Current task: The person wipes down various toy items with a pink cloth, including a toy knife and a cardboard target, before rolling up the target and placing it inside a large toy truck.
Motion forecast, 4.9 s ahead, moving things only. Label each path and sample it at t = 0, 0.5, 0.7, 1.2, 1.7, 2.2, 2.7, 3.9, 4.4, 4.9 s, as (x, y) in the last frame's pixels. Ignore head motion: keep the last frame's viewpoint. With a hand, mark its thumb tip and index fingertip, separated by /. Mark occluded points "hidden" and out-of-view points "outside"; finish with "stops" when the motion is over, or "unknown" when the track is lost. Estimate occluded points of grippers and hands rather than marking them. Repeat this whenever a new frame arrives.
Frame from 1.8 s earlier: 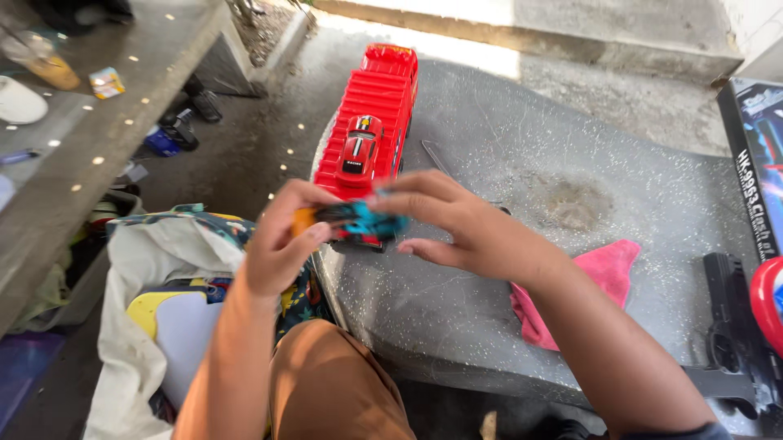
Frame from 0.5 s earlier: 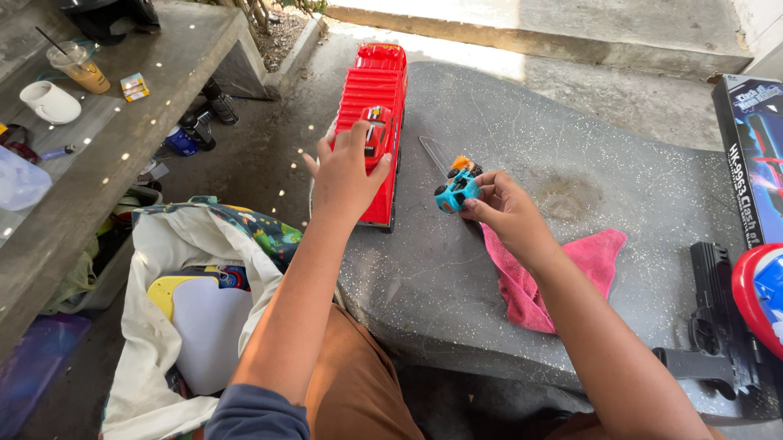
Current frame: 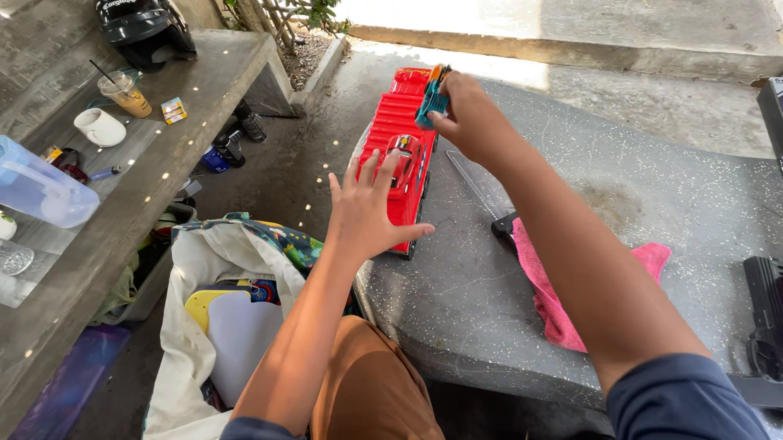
blue and orange toy forklift: (433, 98) (417, 108) (409, 113) (409, 113) (409, 112) (402, 113) (407, 114) (399, 124) (401, 118) (397, 128)
small red toy race car: (401, 163) (400, 164) (400, 169) (399, 177) (393, 176) (387, 181) (379, 181) (382, 185) (381, 182) (376, 192)
left hand: (430, 228)/(393, 155) (426, 228)/(401, 162) (426, 227)/(397, 163) (416, 208)/(387, 175) (402, 202)/(377, 190) (397, 206)/(368, 195) (384, 209)/(357, 193) (394, 223)/(360, 194) (389, 218)/(355, 190) (391, 225)/(353, 186)
right hand: (432, 119)/(445, 97) (411, 120)/(419, 95) (405, 124)/(416, 99) (406, 121)/(411, 99) (411, 141)/(411, 102) (398, 140)/(399, 103) (401, 141)/(397, 99) (405, 137)/(387, 112) (412, 143)/(398, 108) (446, 176)/(442, 145)

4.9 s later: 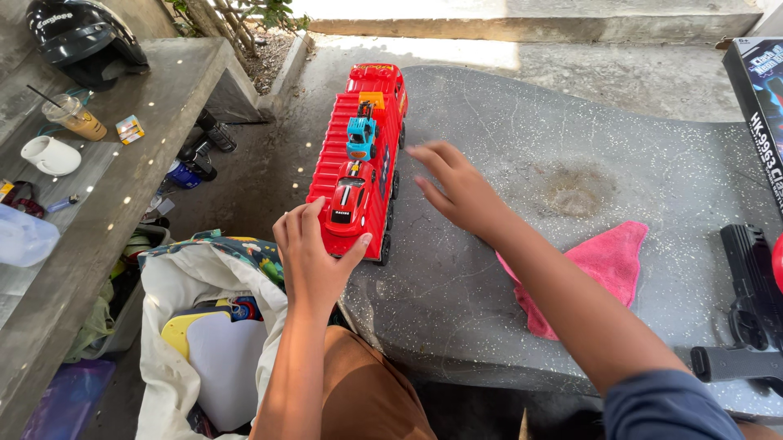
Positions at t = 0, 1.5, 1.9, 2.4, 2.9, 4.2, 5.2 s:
toy knife with black handle and clear blade: hidden (474, 218) (487, 226) outside (733, 204) (764, 295) (595, 233)
pink cloth: (587, 274) (587, 274) (587, 274) (587, 274) (583, 252) (574, 244) (574, 244)
left hand: (366, 239)/(322, 203) (476, 262)/(487, 249) (468, 263)/(471, 251) (616, 321)/(623, 305) (606, 317)/(605, 285) (723, 343)/(727, 304) (592, 254)/(579, 226)
right hand: (419, 183)/(411, 151) (488, 278)/(493, 249) (506, 268)/(517, 246) outside (730, 259)/(763, 239) (762, 370)/outside (745, 246)/(772, 204)

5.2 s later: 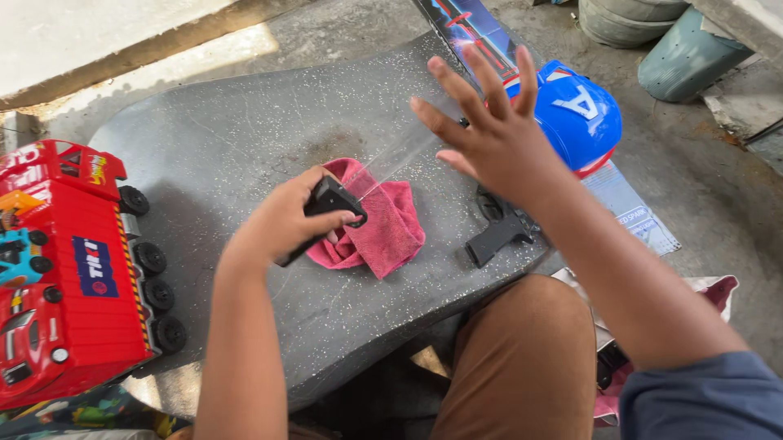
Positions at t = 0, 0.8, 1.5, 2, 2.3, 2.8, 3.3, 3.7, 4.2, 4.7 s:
toy knife with black handle and clear blade: (349, 196) (437, 105) (450, 102) (454, 91) (459, 76) (455, 69) (456, 71) (452, 66) (444, 71) (455, 79)
left hand: (352, 219)/(337, 195) (436, 161)/(443, 146) (460, 143)/(451, 126) (453, 122)/(446, 96) (456, 119)/(463, 100) (431, 87)/(443, 58) (434, 93)/(452, 66) (435, 84)/(429, 62) (424, 79)/(417, 68) (437, 93)/(429, 79)
right hand: (446, 153)/(428, 115) (460, 163)/(458, 134) (506, 223)/(511, 210) (492, 258)/(490, 216) (492, 244)/(492, 207) (489, 242)/(491, 197) (482, 248)/(485, 199) stops

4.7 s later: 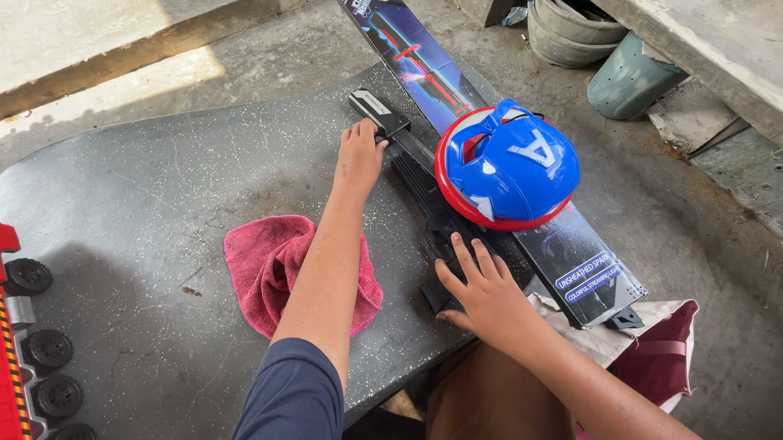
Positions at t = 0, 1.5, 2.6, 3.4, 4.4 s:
left hand: (384, 144)/(374, 132) (433, 234)/(410, 205) outside outside outside
right hand: (439, 318)/(440, 263) (549, 269)/(579, 231) outside outside outside

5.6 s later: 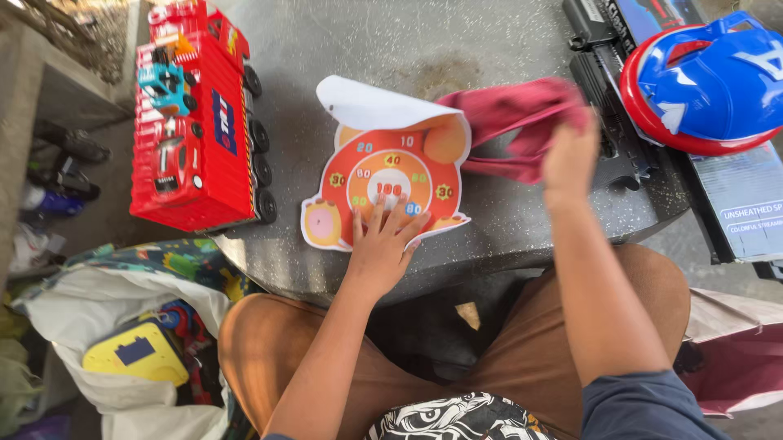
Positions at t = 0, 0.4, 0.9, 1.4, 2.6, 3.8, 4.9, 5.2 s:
pink cloth: (520, 122) (426, 175) (378, 153) (423, 125) (415, 136) (465, 94) (437, 159) (524, 94)
bear-shaped target board: (389, 171) (381, 149) (379, 138) (413, 139) (433, 165) (418, 197) stops
left hand: (418, 245)/(427, 213) (379, 233)/(341, 191) (379, 240)/(324, 194) (391, 229)/(348, 176) (407, 238)/(380, 179) (390, 220)/(354, 183) (379, 212)/(348, 175) (378, 211)/(349, 173)
right hand: (555, 116)/(555, 103) (454, 173)/(447, 135) (394, 155)/(378, 128) (434, 115)/(422, 92) (430, 154)/(410, 131) (475, 99)/(476, 79) (455, 161)/(439, 142) (529, 81)/(526, 55)

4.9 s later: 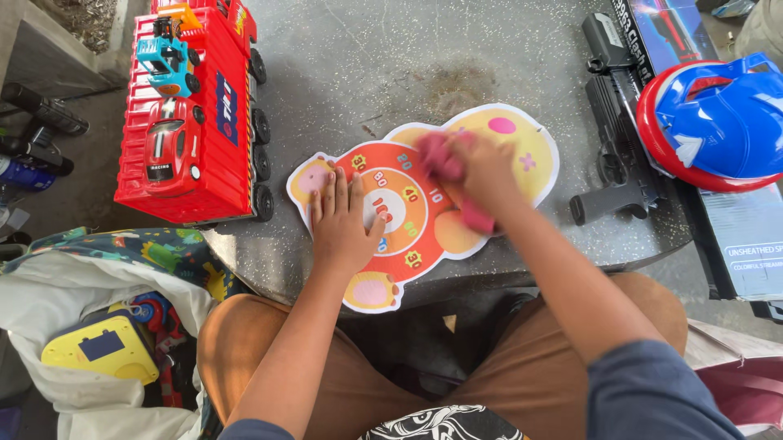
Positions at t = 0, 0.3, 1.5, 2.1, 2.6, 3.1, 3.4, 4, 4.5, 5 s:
pink cloth: (449, 167) (544, 111) (516, 101) (451, 102) (472, 113) (427, 230) (397, 201) (410, 205) (461, 188) (459, 187)
left hand: (382, 216)/(354, 174) (381, 215)/(355, 171) (375, 210)/(349, 173) (378, 218)/(352, 197) (366, 225)/(353, 195) (362, 226)/(366, 187) (368, 216)/(374, 187) (364, 208)/(376, 178) (384, 228)/(373, 175) (381, 226)/(377, 177)
right hand: (464, 170)/(449, 149) (547, 97)/(547, 71) (515, 93)/(523, 69) (456, 101)/(445, 79) (481, 117)/(478, 81) (439, 246)/(420, 215) (410, 220)/(390, 185) (412, 229)/(402, 190) (467, 205)/(455, 173) (470, 200)/(449, 167)

